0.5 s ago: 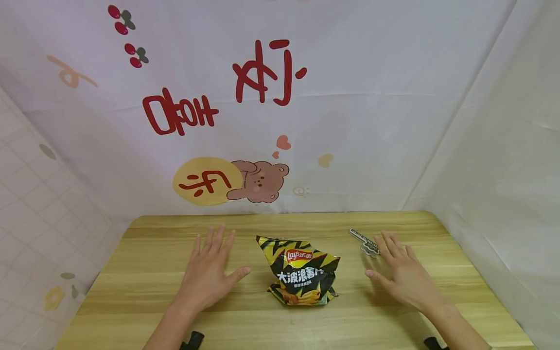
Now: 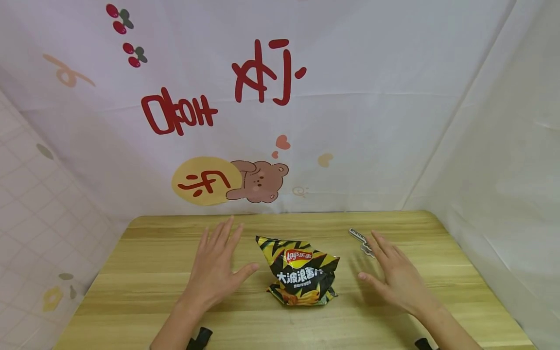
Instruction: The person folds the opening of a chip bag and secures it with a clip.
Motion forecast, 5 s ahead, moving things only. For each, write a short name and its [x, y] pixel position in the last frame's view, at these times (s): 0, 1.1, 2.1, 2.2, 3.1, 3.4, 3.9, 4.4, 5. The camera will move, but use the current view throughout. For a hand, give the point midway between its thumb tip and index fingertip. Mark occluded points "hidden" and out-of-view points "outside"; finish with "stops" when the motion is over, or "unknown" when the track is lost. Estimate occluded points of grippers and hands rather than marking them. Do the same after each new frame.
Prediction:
left hand: [251, 244] [282, 244] [302, 246] [303, 247] [305, 248] [305, 247] [304, 245] [302, 246] [298, 245]
right hand: [364, 256] [341, 256] [327, 264] [327, 264] [328, 265] stops

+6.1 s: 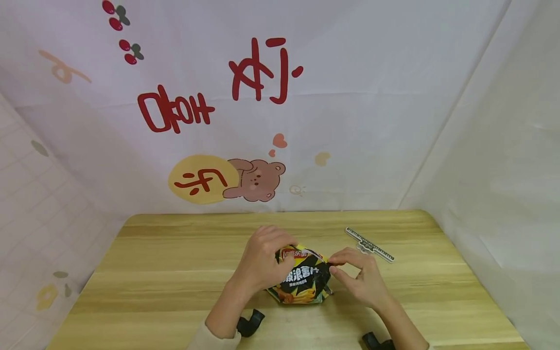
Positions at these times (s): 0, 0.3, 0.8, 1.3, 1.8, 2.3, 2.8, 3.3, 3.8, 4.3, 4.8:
right hand: [330, 268] [329, 267] [324, 264] [325, 267] [325, 267] [337, 257] [355, 245] [358, 241] [360, 248] [361, 251] [367, 243]

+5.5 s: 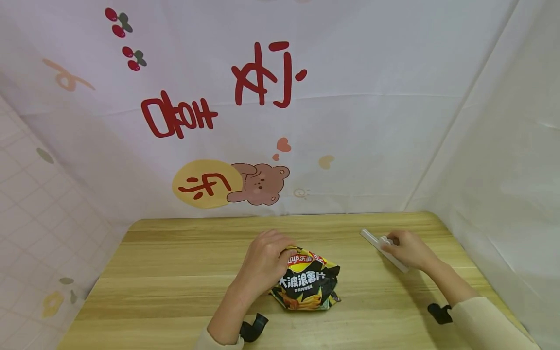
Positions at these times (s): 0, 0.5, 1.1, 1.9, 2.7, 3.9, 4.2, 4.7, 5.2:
long white bag clip: [384, 249] [386, 242] [384, 240] [371, 254] [362, 266] [351, 273] [347, 271] [341, 270] [334, 267]
right hand: [384, 245] [389, 239] [390, 238] [380, 250] [371, 264] [361, 270] [358, 269] [351, 268] [344, 266]

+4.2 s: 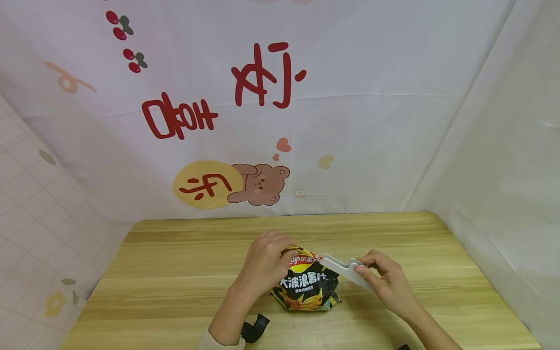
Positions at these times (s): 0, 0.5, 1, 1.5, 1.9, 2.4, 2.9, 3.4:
long white bag clip: [347, 271] [341, 269] [335, 267] [329, 265] [326, 264] [321, 262] [315, 259] [314, 258]
right hand: [358, 269] [351, 268] [344, 266] [339, 264] [336, 262] [332, 260] [326, 259] [325, 259]

